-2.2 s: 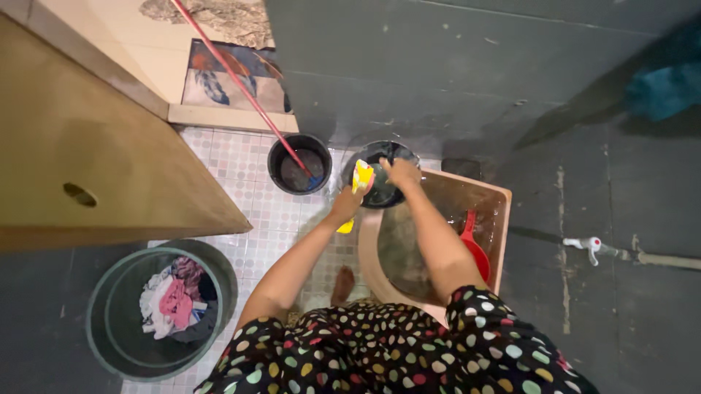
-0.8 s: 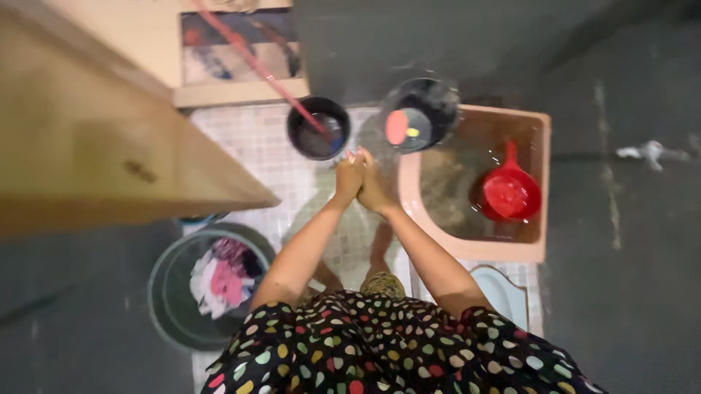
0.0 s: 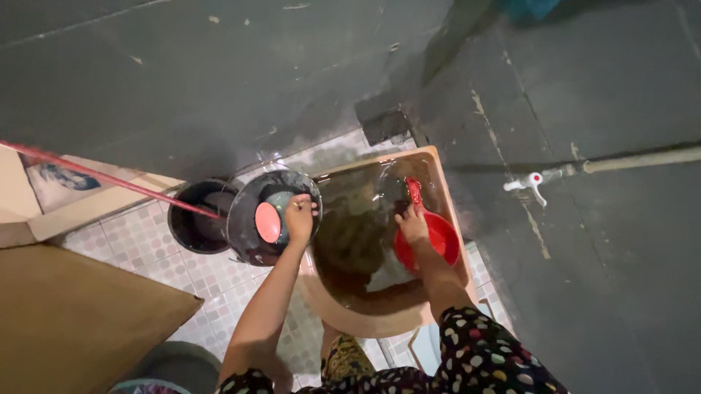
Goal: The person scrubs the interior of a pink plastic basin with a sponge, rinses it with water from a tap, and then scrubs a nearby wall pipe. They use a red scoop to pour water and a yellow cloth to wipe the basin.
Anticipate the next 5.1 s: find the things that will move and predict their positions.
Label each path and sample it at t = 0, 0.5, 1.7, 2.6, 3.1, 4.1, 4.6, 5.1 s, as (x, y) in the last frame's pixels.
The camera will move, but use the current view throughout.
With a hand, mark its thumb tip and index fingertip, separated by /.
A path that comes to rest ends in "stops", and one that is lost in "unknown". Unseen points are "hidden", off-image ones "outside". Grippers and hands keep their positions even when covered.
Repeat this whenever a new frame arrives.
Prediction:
black bucket with wire handle: (274, 217) (285, 207) (293, 193) (293, 193) (293, 193) (308, 266) (372, 339) (408, 390)
red plastic water scoop: (427, 241) (390, 224) (332, 159) (315, 154) (375, 183) (354, 271) stops
pink oval scrubbing sponge: (267, 222) hidden hidden (279, 200) (279, 214) (299, 279) (345, 327) (406, 359)
left hand: (307, 199)/(309, 198) (280, 202)/(265, 193) (304, 182)/(300, 174) (314, 199)/(316, 187) (260, 188)/(250, 172) (279, 296)/(282, 289) (340, 339)/(343, 336) (365, 374)/(375, 372)
right hand: (402, 221)/(396, 212) (402, 218)/(408, 216) (354, 189)/(365, 184) (327, 193)/(342, 183) (368, 210)/(384, 211) (291, 269)/(301, 264) (357, 317)/(368, 308) (393, 364)/(416, 347)

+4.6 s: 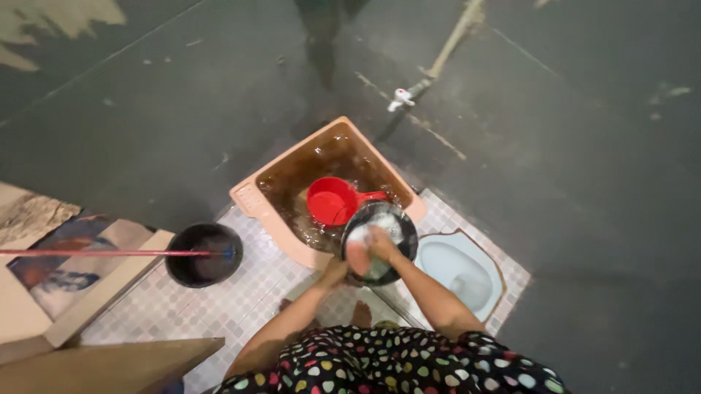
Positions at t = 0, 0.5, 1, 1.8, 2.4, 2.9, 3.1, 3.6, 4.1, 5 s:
black bucket with wire handle: (379, 243) (426, 258) (433, 254) (424, 278) (309, 214) (235, 186) (223, 180) (205, 160) stops
pink oval scrubbing sponge: (358, 257) (414, 245) (408, 256) (404, 278) (303, 231) (251, 189) (248, 194) (207, 137) (329, 68) outside
left hand: (356, 259)/(358, 259) (389, 271)/(397, 269) (393, 260)/(400, 251) (382, 288)/(385, 277) (290, 251)/(288, 240) (235, 225)/(233, 222) (223, 213)/(213, 210) (198, 187)/(172, 180) (266, 123)/(267, 111) outside
right hand: (362, 243)/(367, 234) (407, 255)/(416, 234) (403, 256)/(413, 242) (398, 290)/(407, 268) (308, 241)/(305, 225) (251, 202)/(252, 179) (247, 203)/(250, 186) (211, 130)/(203, 133) (321, 73)/(335, 49) outside

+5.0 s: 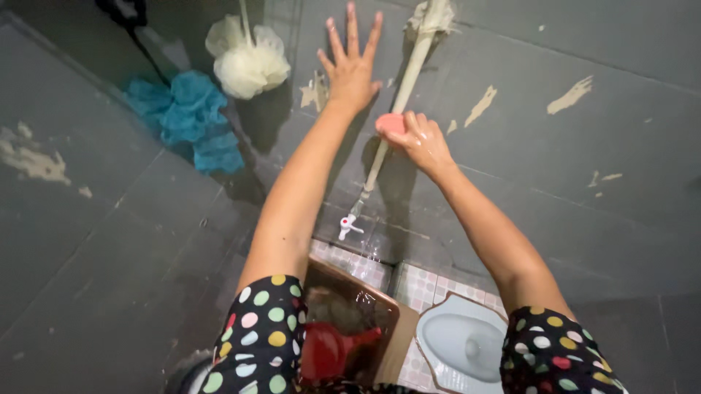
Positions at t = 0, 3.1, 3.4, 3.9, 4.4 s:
pink oval scrubbing sponge: (392, 126) hidden (429, 88) (407, 129) (388, 149)
left hand: (375, 86)/(376, 18) (383, 93)/(373, 19) (387, 101)/(376, 29) (385, 106)/(376, 52) (367, 220)/(355, 206)

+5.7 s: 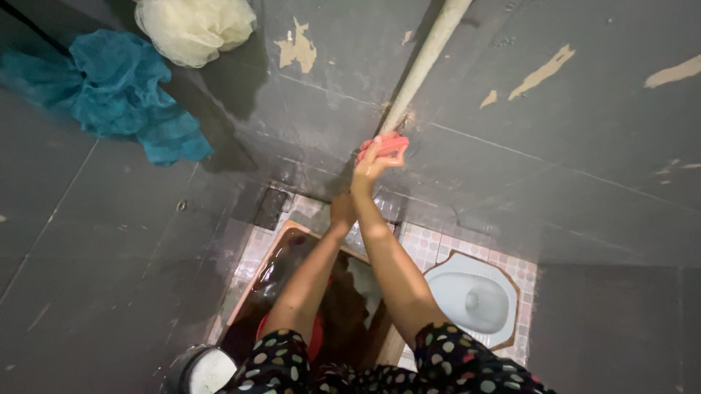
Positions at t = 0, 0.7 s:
pink oval scrubbing sponge: (384, 148) (390, 165)
right hand: (379, 140)/(404, 142) (380, 163)/(403, 155)

